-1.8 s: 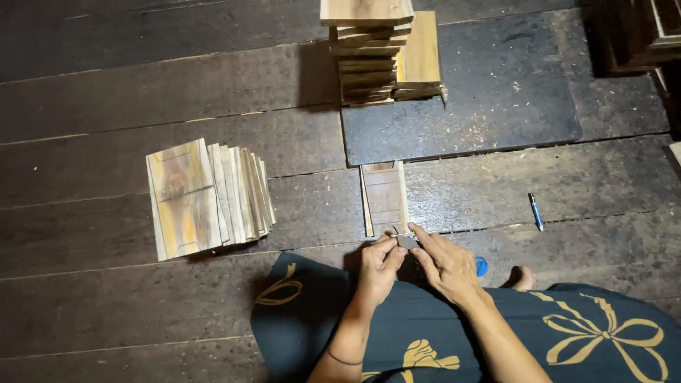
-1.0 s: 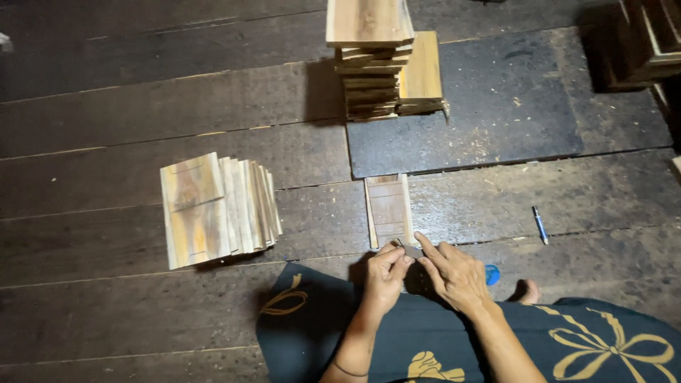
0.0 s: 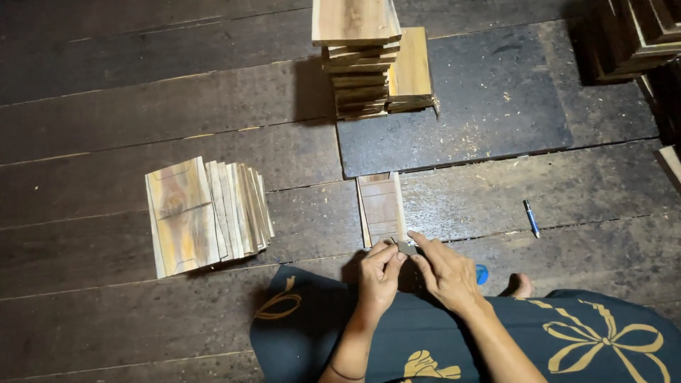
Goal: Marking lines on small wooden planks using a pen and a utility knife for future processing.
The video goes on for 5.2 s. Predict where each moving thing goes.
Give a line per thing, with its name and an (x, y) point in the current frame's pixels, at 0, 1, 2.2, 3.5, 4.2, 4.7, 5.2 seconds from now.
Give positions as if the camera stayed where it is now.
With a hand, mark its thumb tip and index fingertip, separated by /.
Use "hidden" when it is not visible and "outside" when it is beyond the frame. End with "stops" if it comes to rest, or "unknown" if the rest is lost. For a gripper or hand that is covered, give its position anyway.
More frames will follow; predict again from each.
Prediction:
blue utility knife: (442, 261) (426, 262) (421, 265) (421, 267) (428, 258) (458, 253) (417, 261)
blue marking pen: hidden (397, 245) hidden hidden (396, 255) (388, 257) (387, 265)
left hand: (402, 256)/(409, 249) (394, 261)/(402, 266) (395, 258)/(400, 256) (387, 263)/(392, 244) (392, 261)/(399, 262) (390, 259)/(395, 243) (395, 261)/(397, 249)
right hand: (417, 256)/(413, 230) (406, 262)/(402, 237) (401, 262)/(395, 238) (403, 266)/(402, 237) (403, 257)/(398, 237) (446, 244)/(439, 223) (396, 259)/(390, 236)

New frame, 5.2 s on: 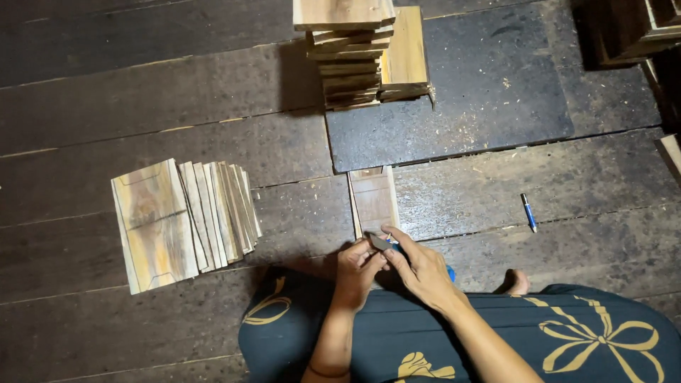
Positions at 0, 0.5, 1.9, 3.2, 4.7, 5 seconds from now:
blue utility knife: (412, 256) (422, 252) (419, 254) (482, 241) (487, 227) (487, 227)
blue marking pen: (380, 259) (379, 268) (375, 269) (374, 247) (394, 168) (399, 193)
left hand: (389, 256)/(391, 242) (391, 258)/(392, 244) (385, 254)/(389, 248) (378, 245)/(377, 230) (380, 222)/(376, 189) (378, 222)/(375, 189)
right hand: (390, 254)/(384, 230) (399, 253)/(390, 231) (394, 253)/(386, 236) (453, 218)/(466, 205) (399, 175)/(394, 172) (402, 200)/(398, 197)

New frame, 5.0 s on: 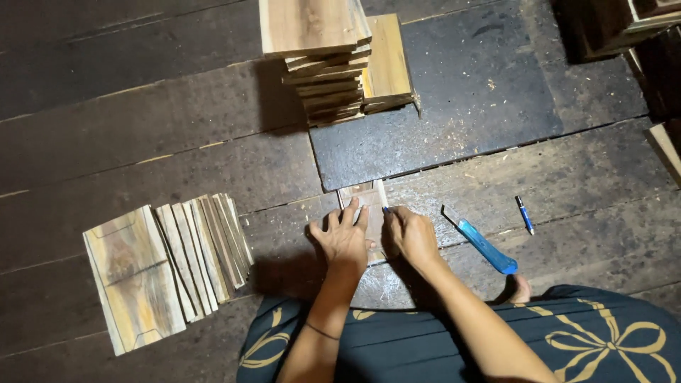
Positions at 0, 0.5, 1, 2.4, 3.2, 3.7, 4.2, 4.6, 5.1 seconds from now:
blue marking pen: (389, 212) (390, 204) (390, 196) (384, 187) (364, 205) (352, 216) hidden hidden hidden
left hand: (371, 243)/(365, 209) (372, 242)/(367, 208) (372, 242)/(365, 208) (373, 242)/(366, 208) (360, 196)/(360, 203) (361, 213)/(353, 130) stops
right hand: (394, 219)/(389, 216) (410, 272)/(407, 273) (397, 198)/(390, 195) (391, 188)/(387, 187) (373, 281)/(368, 259) (350, 237)/(351, 228) (345, 243)/(350, 240) (342, 240)/(348, 236) (356, 262)/(355, 247)

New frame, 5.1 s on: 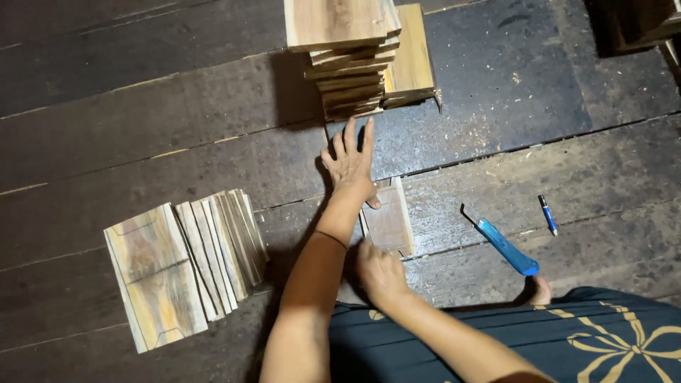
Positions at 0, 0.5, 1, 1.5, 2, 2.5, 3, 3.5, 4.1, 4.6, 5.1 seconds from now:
blue marking pen: hidden hidden (402, 183) (383, 195) (368, 206) (386, 217) (408, 228) (432, 242) (389, 183) hidden hidden
left hand: (377, 210)/(368, 120) (373, 208)/(367, 121) (378, 202)/(360, 123) (379, 202)/(369, 119) (379, 207)/(373, 120) (380, 208)/(373, 123) (376, 199)/(376, 124) (379, 190)/(379, 174) (393, 238)/(382, 201) (397, 244)/(384, 216) (395, 243)/(383, 209)
right hand: (367, 258)/(366, 243) (383, 304)/(383, 293) (407, 194)/(400, 188) (413, 300)/(416, 298) (359, 229)/(363, 224) (370, 255)/(372, 244) (373, 264)/(376, 246) (444, 254)/(439, 247) (398, 188)/(394, 182) (377, 180)/(374, 181) (381, 184)/(377, 181)

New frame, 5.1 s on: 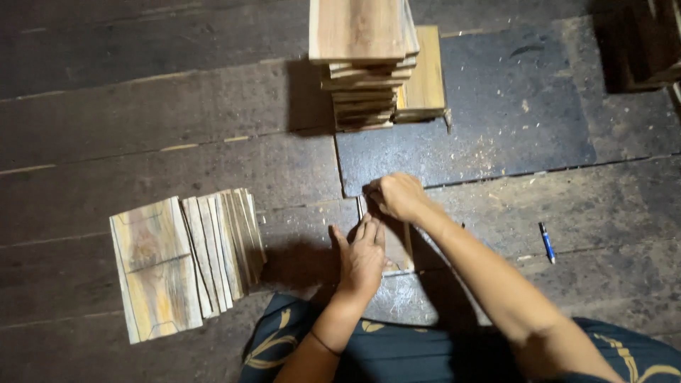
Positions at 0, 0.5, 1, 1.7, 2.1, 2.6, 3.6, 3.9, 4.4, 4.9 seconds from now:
blue marking pen: hidden hidden hidden hidden (408, 263) (390, 275) (394, 281) (395, 283) hidden hidden
left hand: (391, 260)/(382, 225) (390, 262)/(381, 225) (389, 259)/(381, 231) (386, 257)/(383, 229) (383, 258)/(386, 225) (383, 259)/(386, 225) (383, 260)/(385, 225) (382, 260)/(386, 226) (383, 248)/(386, 227) (380, 258)/(383, 225)
right hand: (381, 200)/(378, 197) (397, 194)/(395, 192) (387, 190)/(389, 193) (375, 193)/(377, 193) (414, 272)/(411, 270) (397, 291)/(394, 275) (405, 296)/(404, 275) (401, 304)/(402, 288) (390, 306)/(392, 302) (412, 301)/(415, 296)

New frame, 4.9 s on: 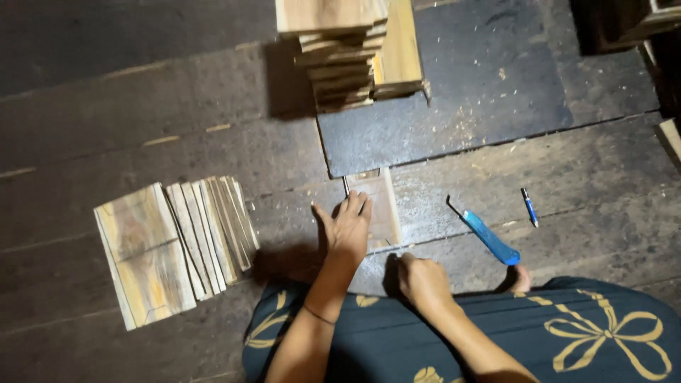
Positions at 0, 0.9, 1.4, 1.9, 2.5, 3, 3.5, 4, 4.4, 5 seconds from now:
blue marking pen: hidden hidden hidden hidden (396, 230) (450, 189) (411, 227) (434, 232) (430, 227) (426, 227)
thin brown notched template: (377, 209) (377, 209) (377, 209) (377, 209) (377, 209) (418, 188) (439, 191) stops
small wooden plank: (377, 209) (377, 209) (377, 209) (377, 209) (377, 209) (369, 204) (373, 218) (353, 217) (341, 236) (132, 262)
left hand: (370, 234)/(371, 201) (368, 231)/(368, 199) (356, 178)/(366, 173) (354, 182)/(376, 129) (360, 186)/(371, 136) (359, 239)/(333, 215) (361, 233)/(341, 220) (340, 245)/(327, 226) (323, 281)/(305, 252) (171, 273)/(82, 262)
right hand: (405, 272)/(407, 267) (402, 275)/(401, 273) (353, 265)/(358, 225) (347, 210)/(346, 209) (399, 251)/(391, 227) (408, 217)/(440, 187) (396, 239)/(406, 213) (424, 248)/(431, 224) (421, 244)/(425, 222) (417, 245)/(421, 222)

